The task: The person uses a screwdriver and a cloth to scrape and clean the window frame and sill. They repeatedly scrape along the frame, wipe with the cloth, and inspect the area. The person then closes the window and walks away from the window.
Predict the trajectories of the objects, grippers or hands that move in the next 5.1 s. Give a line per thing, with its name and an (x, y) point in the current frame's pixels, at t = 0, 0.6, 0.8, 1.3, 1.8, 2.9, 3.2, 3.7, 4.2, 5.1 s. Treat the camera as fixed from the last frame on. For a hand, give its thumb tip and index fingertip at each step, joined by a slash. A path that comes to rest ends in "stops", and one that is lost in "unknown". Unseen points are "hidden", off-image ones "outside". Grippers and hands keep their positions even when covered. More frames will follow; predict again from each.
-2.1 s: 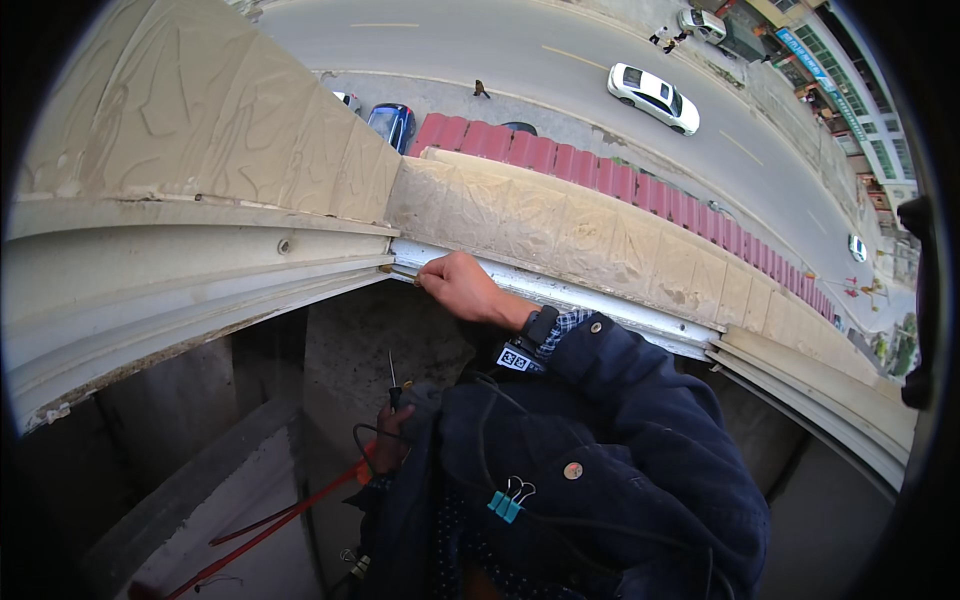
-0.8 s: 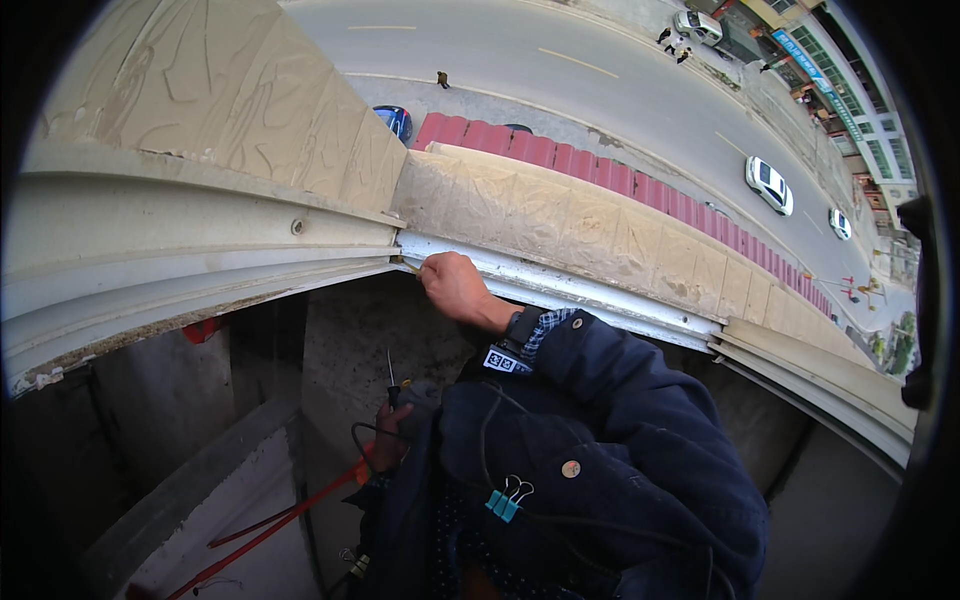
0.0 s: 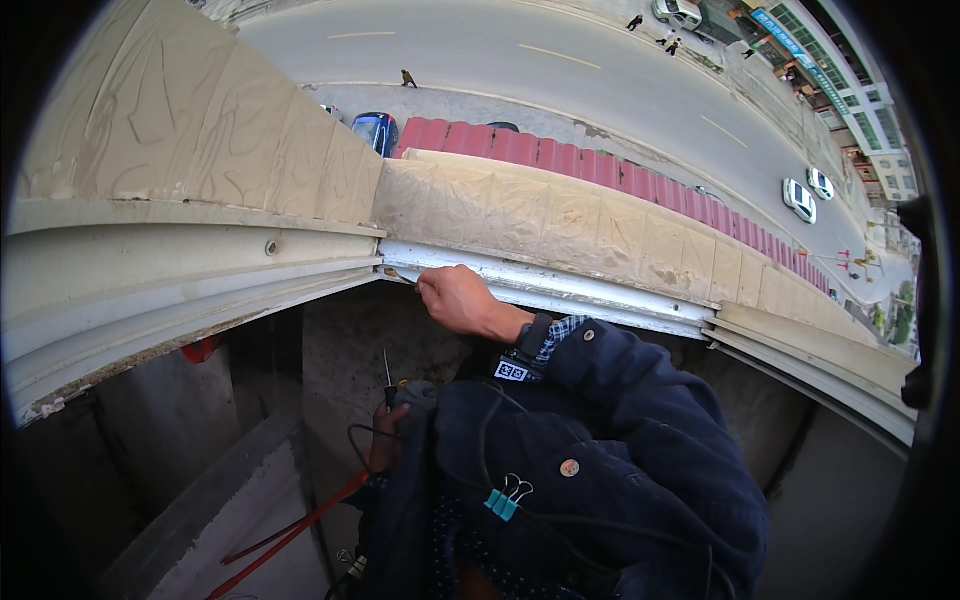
black and yellow screwdriver: (390, 391) (392, 394) (394, 396) (386, 397) (380, 394) (386, 397) (393, 399) (387, 399) (375, 376) (499, 372)
gray cloth: (418, 402) (421, 404) (421, 406) (407, 401) hidden (407, 406) (418, 405) (408, 404) (399, 395) (496, 426)
thin bent metal scraper: (402, 277) (391, 275) (388, 272) (382, 271) (383, 272) (406, 319) (415, 300) (388, 280) (433, 330) (491, 354)
small yellow brush: hidden hidden hidden hidden hidden hidden hidden hidden (389, 375) (507, 395)
left hand: (405, 405)/(408, 394) (409, 407)/(413, 396) (409, 408)/(413, 397) (401, 409)/(402, 401) (394, 404)/(391, 398) (399, 413)/(399, 406) (410, 412)/(411, 407) (402, 419)/(404, 405) (384, 401)/(387, 381) (482, 422)/(507, 383)
right hand: (422, 286)/(426, 293) (409, 285)/(416, 290) (409, 283)/(415, 286) (409, 285)/(414, 284) (409, 286)/(413, 285) (440, 343)/(441, 332) (445, 317)/(451, 316) (407, 301)/(414, 300) (463, 350)/(461, 337) (504, 386)/(487, 359)

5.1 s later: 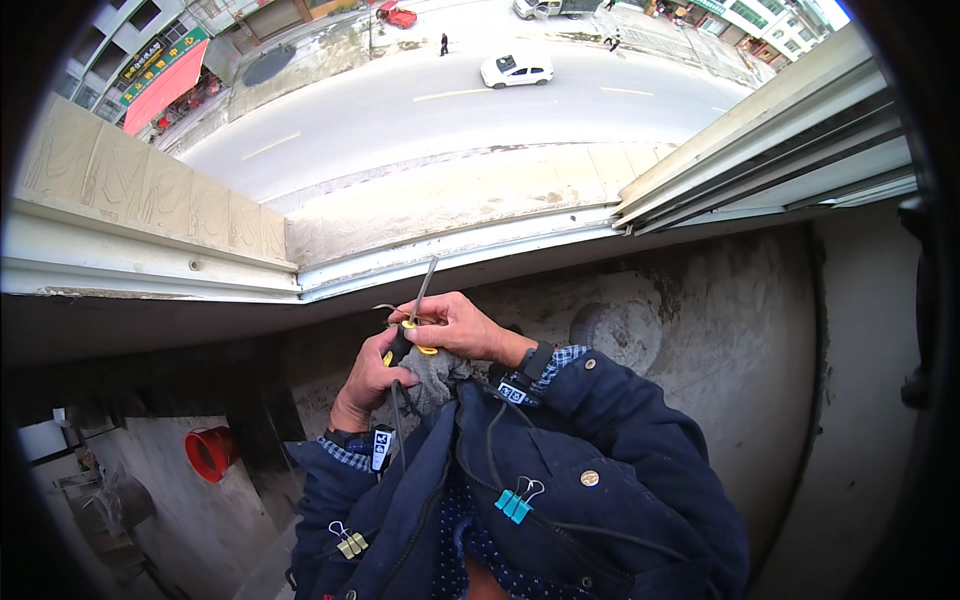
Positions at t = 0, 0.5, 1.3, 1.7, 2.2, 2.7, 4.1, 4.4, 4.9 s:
black and yellow screwdriver: (408, 325) (488, 309) (508, 272) (458, 255) (438, 250) (448, 253) (460, 241) (469, 236) (472, 238)
gray cloth: (429, 379) (500, 355) (518, 316) (465, 297) (440, 291) (450, 292) (464, 275) (471, 271) (476, 270)
thin bent metal scraper: (387, 307) hidden hidden hidden (546, 226) (623, 207) (602, 204) (613, 202) (593, 207)
small yellow brush: (423, 343) (495, 310) (621, 238) (610, 233) (534, 249) (602, 230) (625, 227) stops
left hand: (409, 376)/(425, 337) (495, 357)/(501, 320) (510, 319)/(518, 274) (453, 294)/(475, 263) (427, 287)/(455, 262) (438, 290)/(465, 265) (453, 273)/(473, 253) (462, 267)/(480, 250) (465, 269)/(485, 252)
right hand: (408, 330)/(391, 317) (505, 335)/(505, 326) (624, 246)/(612, 250) (604, 233)/(601, 241) (540, 256)/(529, 253) (608, 223)/(607, 238) (599, 227)/(602, 228) (604, 223)/(609, 227) (598, 217)/(600, 228)

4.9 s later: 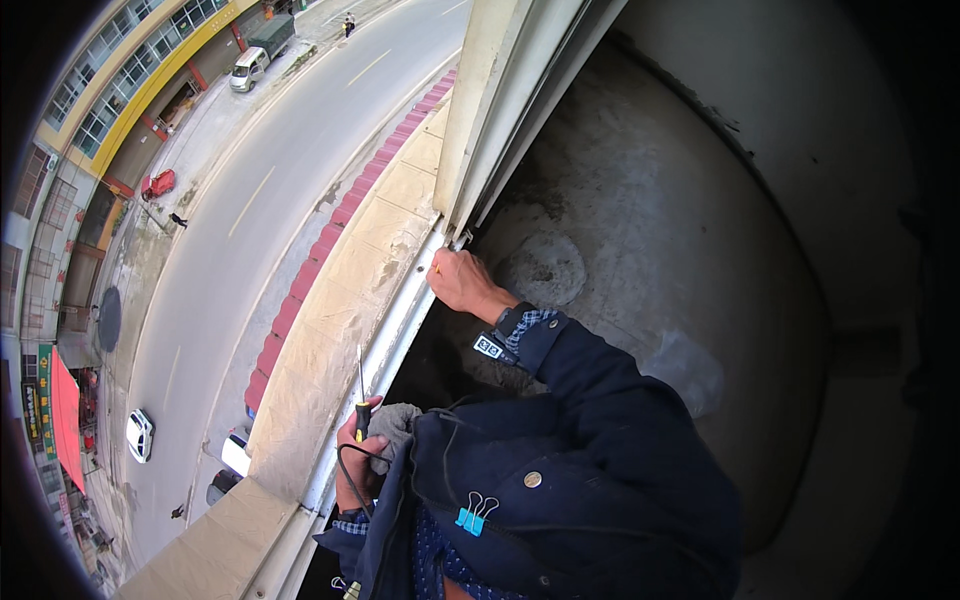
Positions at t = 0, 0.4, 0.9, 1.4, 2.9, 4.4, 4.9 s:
black and yellow screwdriver: (363, 409) (363, 411) (361, 438) (362, 434) (366, 421) (350, 460) (348, 467)
gray cloth: (391, 427) (393, 429) (393, 456) (394, 452) (395, 440) (382, 471) (381, 478)
thin bent metal scraper: (415, 264) (409, 232) (366, 321) (368, 353) (410, 266) (353, 333) (322, 387)
small yellow brush: (454, 247) (431, 255) (393, 341) (395, 370) (427, 297) (375, 365) (348, 404)
left hand: (384, 443)/(382, 401) (385, 447)/(384, 405) (385, 469)/(382, 424) (386, 468)/(383, 424) (387, 456)/(387, 413) (372, 484)/(366, 447) (370, 491)/(362, 454)
right hand: (428, 269)/(439, 271) (419, 265)/(430, 269) (387, 346)/(396, 348) (389, 369)/(395, 369) (419, 300)/(422, 303) (367, 365)/(375, 369) (341, 404)/(348, 402)

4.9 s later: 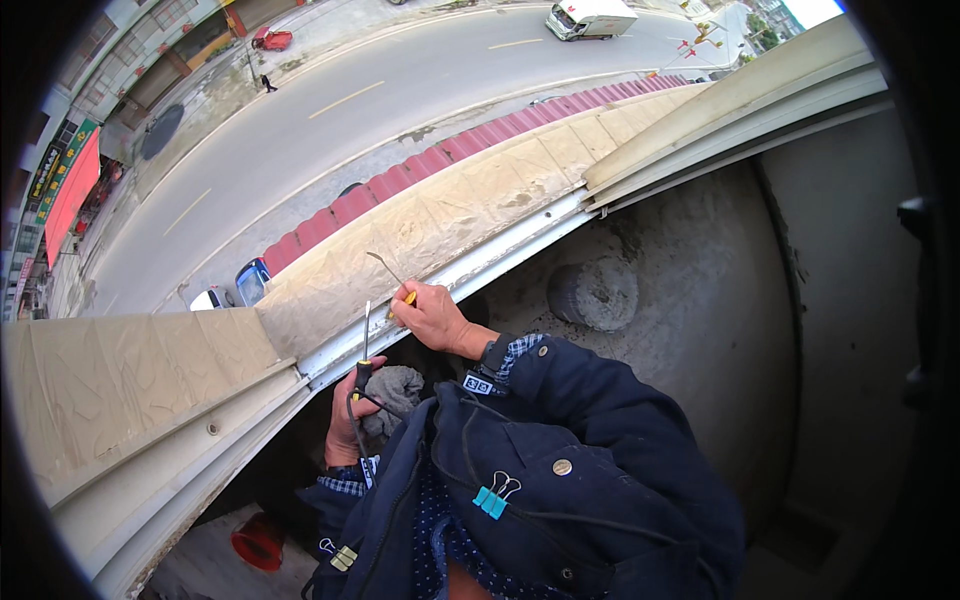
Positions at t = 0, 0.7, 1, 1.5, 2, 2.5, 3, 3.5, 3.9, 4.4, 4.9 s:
black and yellow screwdriver: (365, 366) (372, 375) (390, 375) (407, 407) (403, 416) (389, 431) (379, 435) (377, 437) (375, 439) (378, 439) (384, 431)
gray cloth: (393, 394) (404, 398) (421, 398) (441, 420) (436, 430) (421, 443) (410, 447) (408, 450) (407, 449) (406, 452) (413, 445)
thin bent metal scraper: (389, 270) (426, 237) (499, 217) (381, 288) (424, 263) (442, 220) (402, 233) (346, 263) (327, 285) (311, 297) (344, 274)
small yellow brush: (405, 301) (435, 276) (513, 252) (405, 314) (442, 293) (456, 252) (419, 264) (362, 302) (345, 319) (329, 331) (361, 310)
left hand: (377, 403)/(384, 361) (391, 410)/(391, 367) (411, 410)/(408, 369) (432, 434)/(420, 397) (427, 445)/(414, 406) (411, 458)/(402, 419) (402, 461)/(393, 423) (399, 463)/(390, 426) (398, 463)/(388, 428) (400, 465)/(390, 430) (405, 458)/(398, 423)
right hand: (400, 297)/(404, 300) (429, 275)/(431, 282) (500, 244)/(506, 253) (394, 312)/(406, 318) (425, 293)/(434, 298) (438, 252)/(444, 254) (403, 265)/(411, 269) (354, 298)/(360, 303) (340, 312)/(347, 318) (326, 328)/(331, 334) (359, 310)/(361, 316)

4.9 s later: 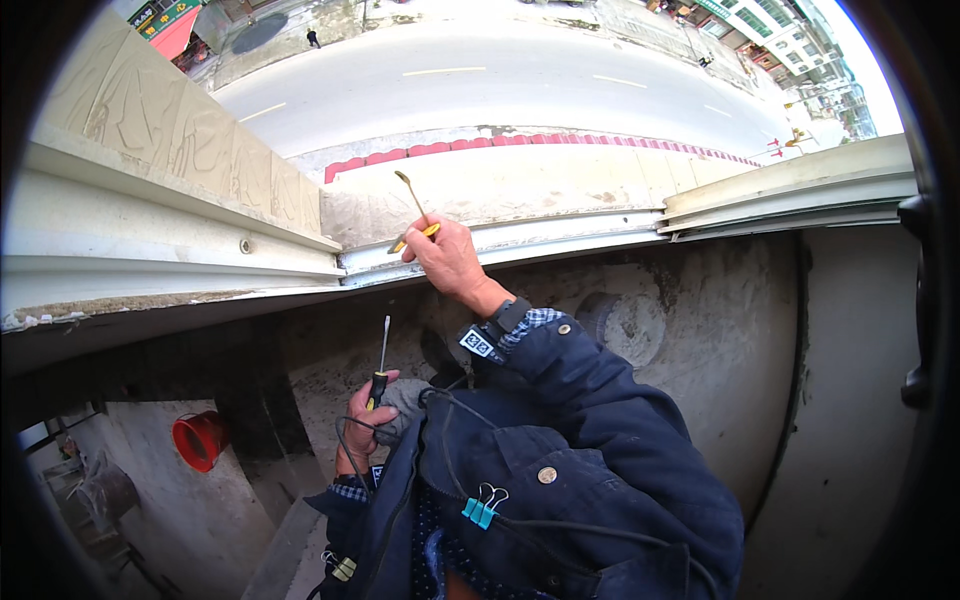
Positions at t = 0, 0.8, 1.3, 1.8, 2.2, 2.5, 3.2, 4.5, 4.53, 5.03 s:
black and yellow screwdriver: (379, 378) (384, 379) (382, 379) (378, 379) (384, 371) (401, 350) (467, 279) (448, 339) (443, 343) (450, 339)
gray cloth: (403, 403) (408, 401) (403, 405) (401, 404) (405, 396) (423, 380) (491, 322) (483, 360) (479, 363) (481, 375)
thin bent metal scraper: (413, 193) (465, 202) (435, 202) (416, 207) (434, 212) (618, 206) (626, 209) hidden hidden (473, 294)
small yellow brush: (414, 237) (476, 230) (439, 246) (427, 246) (441, 251) (628, 219) (647, 221) (477, 239) (471, 246) (485, 312)
left hand: (391, 414)/(396, 376) (397, 414)/(399, 375) (394, 415)/(398, 376) (392, 413)/(396, 376) (394, 407)/(403, 368) (412, 390)/(416, 347) (487, 323)/(478, 280) (475, 371)/(459, 333) (472, 374)/(456, 335) (469, 382)/(468, 336)
right hand: (412, 235)/(411, 244) (464, 233)/(479, 244) (428, 239)/(436, 250) (409, 244)/(416, 252) (436, 247)/(440, 250) (613, 226)/(620, 222) (620, 240)/(634, 225) (498, 260)/(487, 253) (495, 265)/(483, 259) (499, 318)/(485, 321)

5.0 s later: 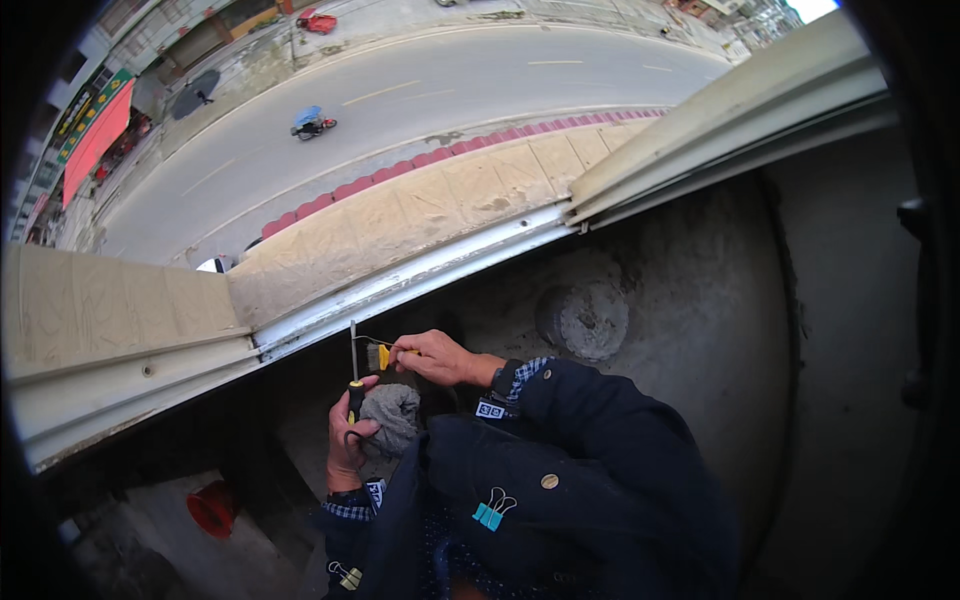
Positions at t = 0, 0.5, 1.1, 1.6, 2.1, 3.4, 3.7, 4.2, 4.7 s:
black and yellow screwdriver: (355, 388) (433, 377) (491, 375) (508, 356) (515, 349) (506, 353) (562, 327) (578, 322) (578, 300)
gray cloth: (390, 415) (445, 416) (498, 402) (515, 386) (512, 387) (480, 397) (503, 374) (504, 299) (536, 253)
thin bent metal scraper: (375, 340) hidden hidden hidden hidden hidden (568, 297) (576, 281) (570, 251)
small yellow brush: (384, 357) (535, 342) (584, 326) (598, 328) stops
left hand: (375, 425)/(377, 381) (440, 414)/(444, 386) (495, 403)/(491, 388) (515, 384)/(509, 368) (521, 379)/(513, 363) (516, 375)/(493, 366) (510, 365)/(514, 350) (510, 265)/(512, 262) (525, 212)/(535, 212)
right hand: (401, 358)/(394, 361) (539, 349)/(531, 343) (579, 338)/(579, 331) (581, 338)/(574, 332) (540, 351)/(531, 336) (505, 362)/(504, 334) (566, 341)/(561, 320) (571, 331)/(565, 292) (573, 309)/(562, 268)

